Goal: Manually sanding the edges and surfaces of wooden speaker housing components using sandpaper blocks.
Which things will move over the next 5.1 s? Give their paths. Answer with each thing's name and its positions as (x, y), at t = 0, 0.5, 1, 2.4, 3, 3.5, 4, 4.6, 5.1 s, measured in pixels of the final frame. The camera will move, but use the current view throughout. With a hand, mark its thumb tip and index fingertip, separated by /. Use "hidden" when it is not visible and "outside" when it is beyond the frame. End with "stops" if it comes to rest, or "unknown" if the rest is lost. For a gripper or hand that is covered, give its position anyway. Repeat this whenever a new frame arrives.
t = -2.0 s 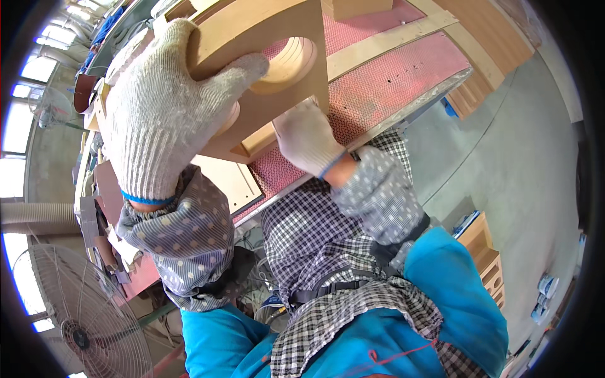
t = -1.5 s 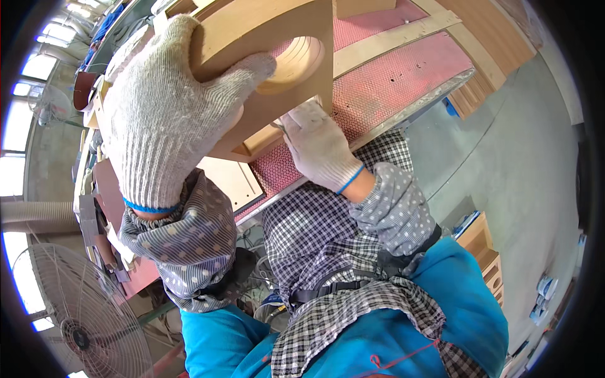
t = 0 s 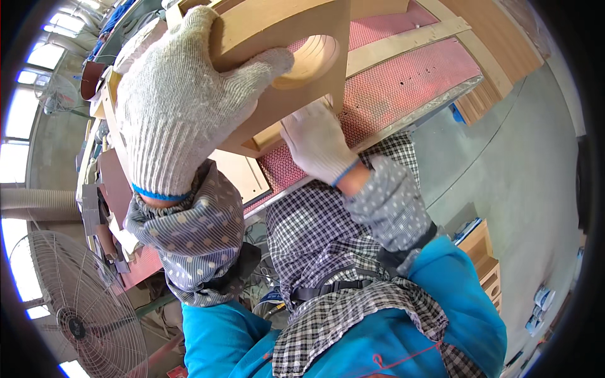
wooden speaker housing: (279, 93) (283, 92) (281, 92) (269, 98) (264, 101) (274, 99) (267, 98) (264, 98) (270, 95)
folded sandpaper piece: (295, 116) (278, 130) (269, 133) (272, 136) stops
left hand: (257, 39)/(214, 20) (268, 24)/(224, 7) (253, 16)/(212, 4) (295, 56)/(227, 30) (295, 56)/(230, 33) (297, 51)/(232, 37) (295, 56)/(228, 30) (289, 56)/(222, 28) (300, 52)/(230, 28)
right hand: (287, 132)/(288, 122) (283, 146)/(281, 128) (267, 153)/(266, 131) (270, 158)/(268, 146) (274, 165)/(263, 143) (271, 160)/(259, 139) (270, 162)/(267, 144) (273, 168)/(263, 147) (270, 159)/(261, 143)

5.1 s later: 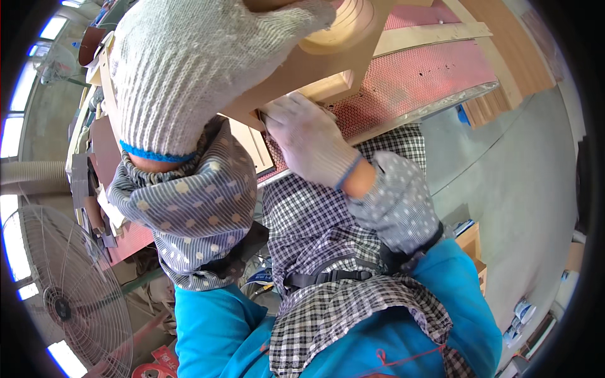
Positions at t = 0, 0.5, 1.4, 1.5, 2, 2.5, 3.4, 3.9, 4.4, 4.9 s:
folded sandpaper piece: (281, 112) (279, 106) (278, 112) (287, 111) (281, 107) (281, 105) (295, 103) (294, 101) (296, 106) (302, 96)
left hand: (340, 18)/outside (326, 14)/outside (338, 20)/outside (342, 20)/outside (324, 17)/outside (350, 0)/outside (350, 5)/outside (347, 13)/outside (351, 20)/outside (374, 7)/outside

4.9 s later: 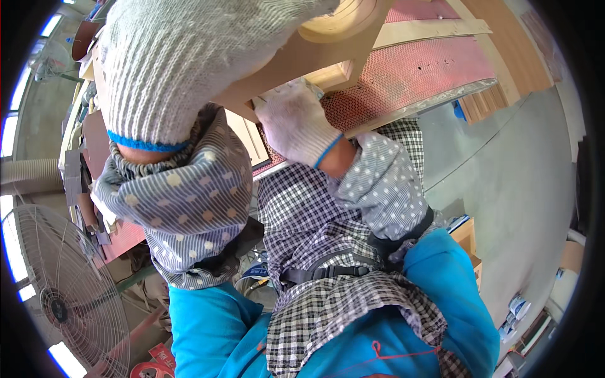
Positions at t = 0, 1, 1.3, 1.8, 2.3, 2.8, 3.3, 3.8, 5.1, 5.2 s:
wooden speaker housing: (293, 49) (274, 52) (270, 54) (275, 53) (273, 52) (293, 47) (296, 48) (271, 52) (278, 52) (294, 47)
folded sandpaper piece: (293, 90) (279, 103) (265, 102) (279, 98) (283, 91) (312, 77) (317, 77) (303, 85) (304, 82) (315, 75)
left hand: outside outside (307, 4)/outside (305, 4)/outside (327, 11)/outside (316, 3)/outside outside outside (307, 4)/outside (315, 2)/outside
right hand: (264, 128)/(262, 113) (262, 139)/(255, 112) (262, 129)/(263, 109) (271, 126)/(266, 99) (285, 112)/(283, 89) (293, 94)/(295, 84) (289, 97)/(291, 87) (288, 96)/(292, 86) (298, 94)/(296, 81) (300, 92)/(300, 86)

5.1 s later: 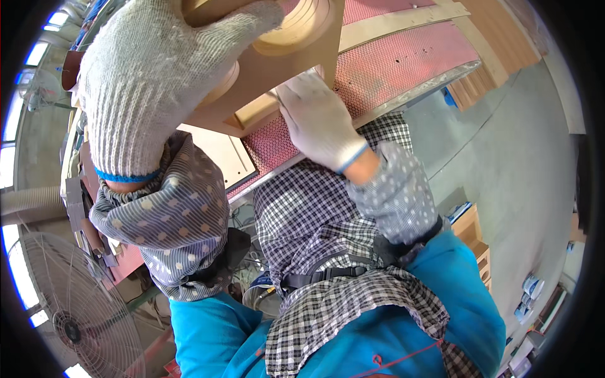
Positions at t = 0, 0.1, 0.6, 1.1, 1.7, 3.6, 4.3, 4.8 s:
wooden speaker housing: (257, 62) (271, 56) (253, 62) (257, 63) (257, 62) hidden (254, 63) (243, 65)
folded sandpaper piece: (292, 88) (303, 80) (288, 83) (281, 95) (275, 96) (273, 100) (272, 108) (270, 106)
left hand: (278, 15)/outside (284, 12)/outside (268, 17)/outside (322, 8)/outside (269, 16)/outside unknown
right hand: (287, 100)/(284, 87) (290, 98)/(290, 92) (280, 105)/(281, 99) (282, 112)/(284, 104) (262, 119)/(259, 101) (261, 129)/(257, 117) (256, 139)/(251, 119) (253, 142)/(249, 120)

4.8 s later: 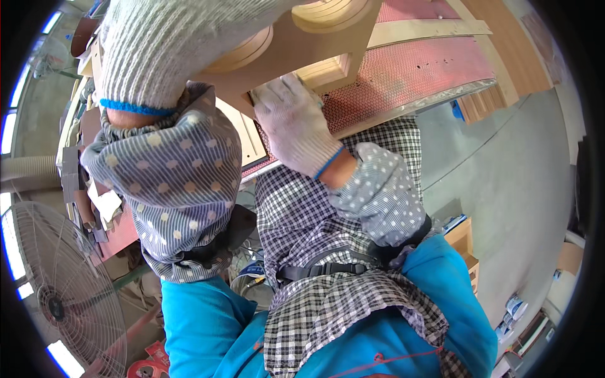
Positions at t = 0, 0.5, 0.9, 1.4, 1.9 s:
wooden speaker housing: (286, 41) (296, 41) (299, 42) (305, 37) (313, 32)
left hand: outside outside outside outside (397, 2)/outside
right hand: (265, 127)/(263, 104) (271, 127)/(268, 103) (276, 128)/(272, 105) (270, 125)/(266, 105) (271, 112)/(267, 98)

